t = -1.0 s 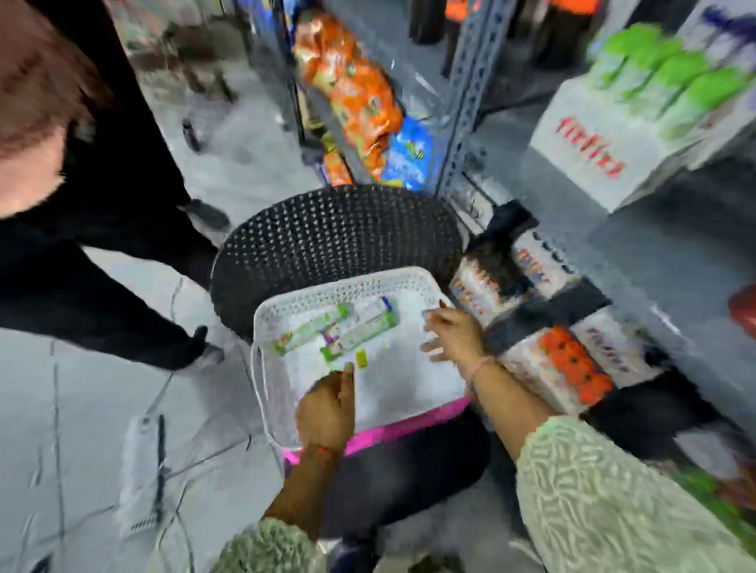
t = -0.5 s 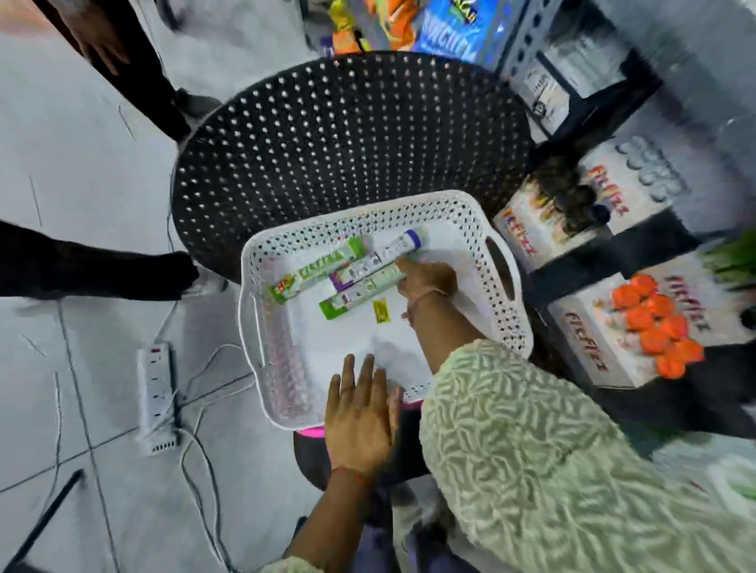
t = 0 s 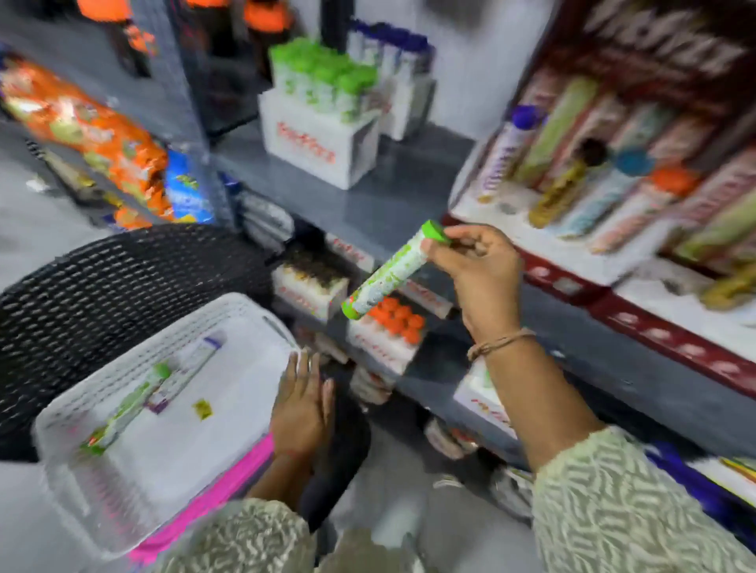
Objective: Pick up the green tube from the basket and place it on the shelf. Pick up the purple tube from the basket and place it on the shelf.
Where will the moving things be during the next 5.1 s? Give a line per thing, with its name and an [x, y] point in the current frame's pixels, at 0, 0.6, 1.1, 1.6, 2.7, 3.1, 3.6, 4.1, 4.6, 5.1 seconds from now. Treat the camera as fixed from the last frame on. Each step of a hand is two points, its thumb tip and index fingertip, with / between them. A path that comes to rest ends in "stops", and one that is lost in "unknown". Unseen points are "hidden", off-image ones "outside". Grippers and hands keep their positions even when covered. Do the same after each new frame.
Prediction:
green-capped Fitfizz tube: [395, 271] outside outside outside hidden hidden outside stops
purple-capped Fitfizz tube: [184, 375] hidden hidden hidden [178, 379] [276, 322] outside outside [730, 236] [719, 240]
left hand: [331, 369]/[319, 368] [578, 348]/[545, 319] [572, 346]/[540, 318] [546, 346]/[532, 311] [191, 460]/[170, 448] [239, 413]/[226, 409] [591, 320]/[564, 290] [590, 336]/[558, 316] [598, 334]/[554, 319] [573, 335]/[573, 300]
right hand: [422, 249]/[442, 237] outside outside/[754, 200] outside/[742, 214] [194, 337]/[207, 347] [304, 285]/[312, 280] outside outside/[755, 186] [720, 214]/[722, 181] [712, 230]/[725, 180]

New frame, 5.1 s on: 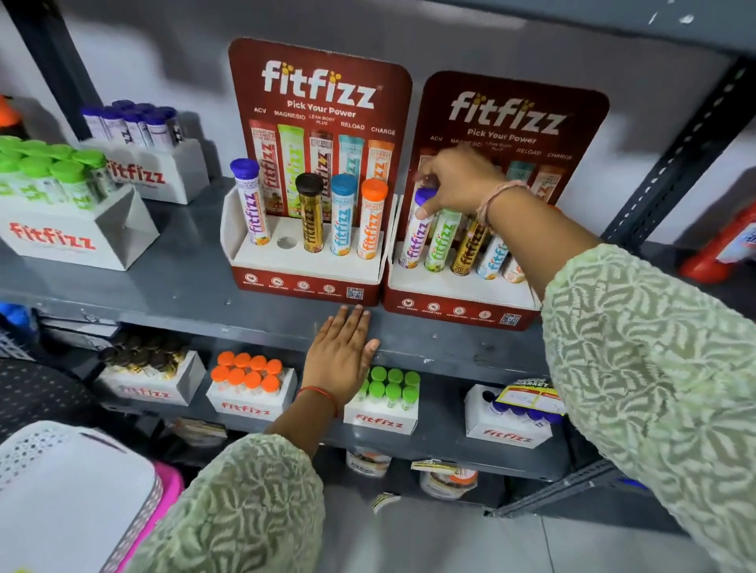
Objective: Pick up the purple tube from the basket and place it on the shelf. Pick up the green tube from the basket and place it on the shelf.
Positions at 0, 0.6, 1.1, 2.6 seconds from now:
green-capped Fitfizz tube: outside outside outside [260, 193]
left hand: [372, 334]/[365, 304] outside outside [273, 318]/[264, 302]
right hand: [419, 220]/[419, 180] [9, 488]/[10, 486] outside [254, 174]/[254, 152]

